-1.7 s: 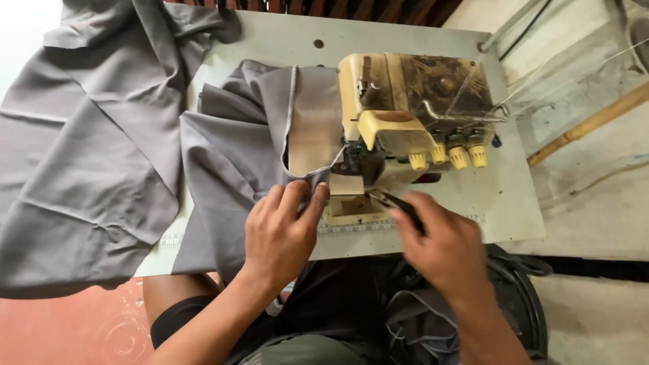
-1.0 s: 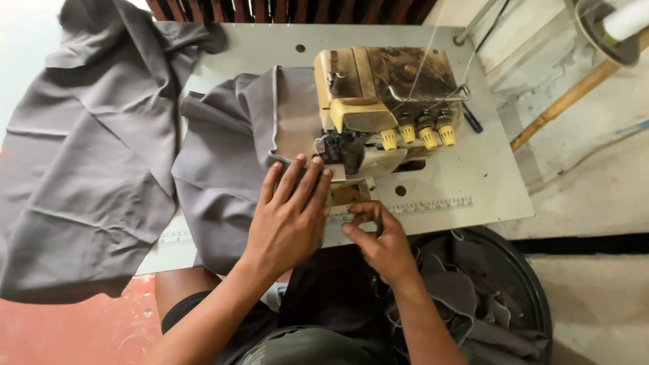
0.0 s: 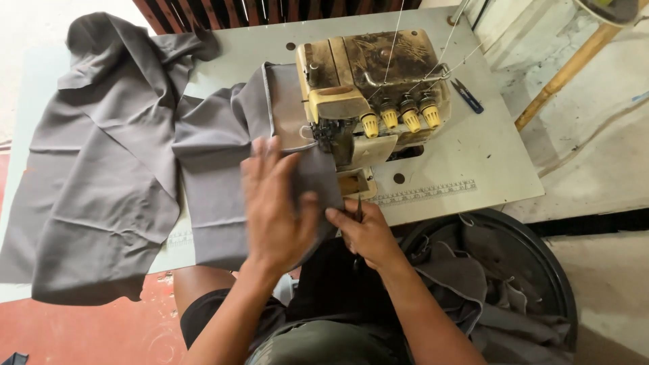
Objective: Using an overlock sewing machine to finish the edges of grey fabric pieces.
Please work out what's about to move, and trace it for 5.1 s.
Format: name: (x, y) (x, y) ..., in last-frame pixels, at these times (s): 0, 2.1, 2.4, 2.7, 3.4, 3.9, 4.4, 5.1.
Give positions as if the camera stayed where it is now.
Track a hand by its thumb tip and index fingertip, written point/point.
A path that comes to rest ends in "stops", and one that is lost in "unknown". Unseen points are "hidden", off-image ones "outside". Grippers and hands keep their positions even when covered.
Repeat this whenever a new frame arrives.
grey fabric piece: (248, 177) (245, 166) (269, 152) (261, 161) (260, 152) (256, 146) (250, 130) (224, 108)
black thread snips: (358, 218) (363, 212) (362, 214) (360, 220) (364, 218) (368, 216) (369, 206) (354, 220)
left hand: (307, 198)/(291, 156) (101, 236)/(99, 218) (207, 216)/(157, 170) (263, 240)/(252, 228) (189, 158)/(183, 164) (290, 192)/(285, 169) (323, 174)/(316, 154) (311, 134)/(300, 100)
right hand: (329, 212)/(324, 215) (336, 202)/(345, 218) (335, 204)/(340, 220) (332, 214)/(342, 228) (333, 211)/(335, 212) (333, 208)/(334, 202) (334, 198)/(331, 189) (345, 205)/(333, 212)

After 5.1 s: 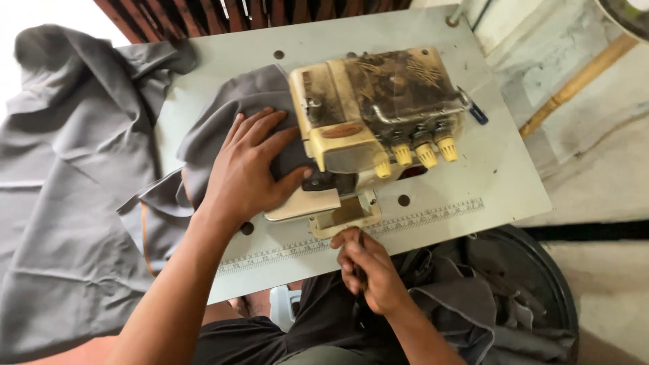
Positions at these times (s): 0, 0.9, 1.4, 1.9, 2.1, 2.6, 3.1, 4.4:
grey fabric piece: (208, 147) (174, 190) (224, 310) (279, 239) (279, 213) (320, 242) (299, 222) (256, 231)
black thread snips: (360, 259) (338, 196) (353, 251) (328, 274) (341, 246) (375, 273) (371, 260) (366, 259)
left hand: (310, 171)/(297, 131) (244, 205)/(233, 204) (308, 318)/(293, 329) (242, 296)/(238, 298) (246, 184)/(212, 168) (321, 234)/(316, 199) (298, 269)/(292, 265) (140, 279)/(156, 283)
right hand: (349, 243)/(336, 249) (345, 209)/(350, 200) (355, 258)/(345, 250) (300, 309)/(295, 274) (308, 246)/(305, 246) (340, 271)/(363, 288) (337, 256)/(356, 275) (332, 252)/(359, 271)

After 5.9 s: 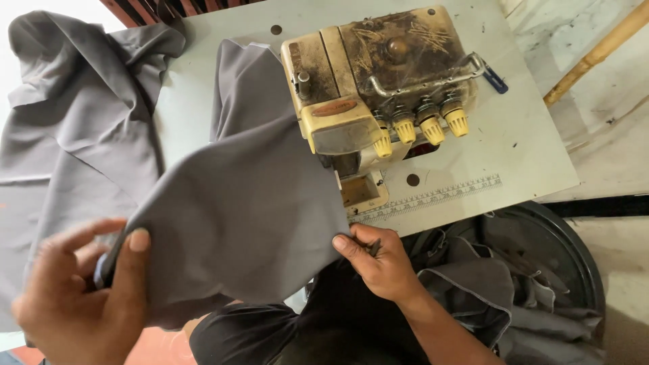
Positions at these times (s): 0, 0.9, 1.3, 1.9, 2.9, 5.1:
grey fabric piece: (243, 203) (201, 157) (261, 179) (243, 160) (229, 116) hidden
grey fabric piece: (91, 152) (91, 152) (91, 152) (91, 152) (91, 152) (130, 267)
black thread snips: (372, 248) (370, 250) (371, 250) (370, 245) (371, 213) hidden
left hand: (139, 230)/(113, 226) (69, 28)/(40, 44) (239, 181)/(185, 122) (330, 244)/(336, 222) (309, 213)/(313, 167) (276, 320)/(274, 312)
right hand: (338, 239)/(373, 254) (336, 240)/(371, 255) (337, 239)/(371, 257) (337, 234)/(347, 254) (339, 203)/(351, 225) (380, 310)/(375, 283)

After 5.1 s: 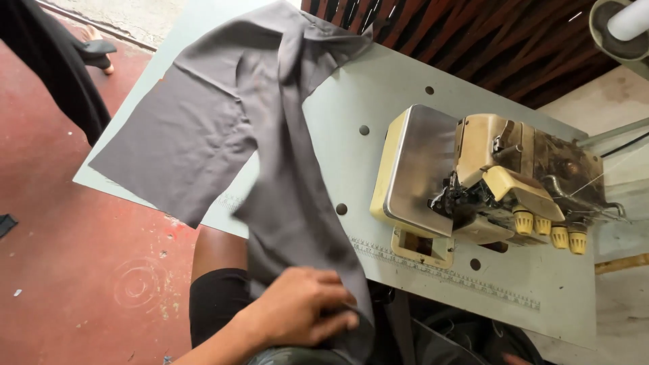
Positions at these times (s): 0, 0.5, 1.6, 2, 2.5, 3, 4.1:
grey fabric piece: (289, 193) (307, 193) (277, 212) (332, 271) (416, 251) (438, 251) (390, 238)
black thread snips: hidden (288, 244) (333, 262) (388, 325) (411, 331) (432, 337) (434, 318)
left hand: (350, 304)/(346, 297) (259, 146)/(238, 113) (218, 225)/(238, 246) (316, 245)/(306, 228) (426, 254)/(431, 222) (437, 262)/(443, 222) (317, 293)/(301, 286)
right hand: (428, 348)/(424, 324) (276, 253)/(304, 228) (325, 259)/(316, 253) (362, 317)/(348, 307) (388, 301)/(401, 317) (399, 316)/(428, 339) (408, 294)/(434, 321)

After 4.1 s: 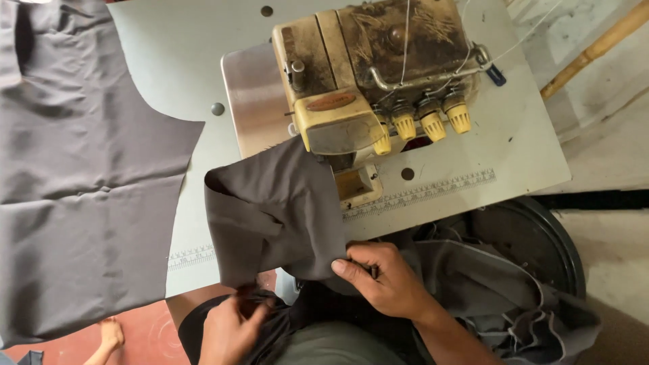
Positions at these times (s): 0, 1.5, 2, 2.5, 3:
grey fabric piece: (279, 223) (228, 224) (162, 176) (200, 161) (180, 156)
black thread snips: (371, 271) (375, 246) (365, 229) (357, 203) (359, 218)
left hand: (269, 296)/(255, 294) (103, 316)/(100, 296) (73, 109)/(20, 34) (313, 231)/(319, 190) (298, 229)/(314, 168)
right hand: (335, 262)/(374, 272) (343, 226)/(366, 249) (333, 211)/(339, 244) (322, 189)/(313, 214) (324, 213)/(332, 241)

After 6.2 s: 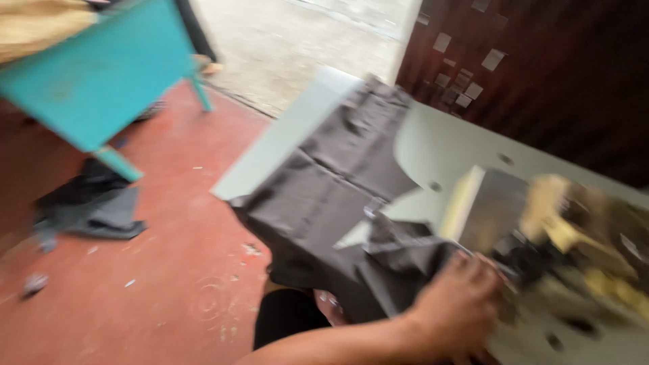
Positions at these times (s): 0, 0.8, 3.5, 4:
grey fabric piece: (406, 269) (430, 271) (394, 227) (438, 233)
black thread snips: hidden outside (510, 353) (506, 348)
left hand: (491, 311)/(494, 283) (522, 310)/(526, 271) (283, 207)/(283, 202) (380, 283)/(371, 249)
right hand: (423, 357)/(422, 358) (480, 342)/outside (486, 323)/(498, 358) (484, 318)/(492, 349)

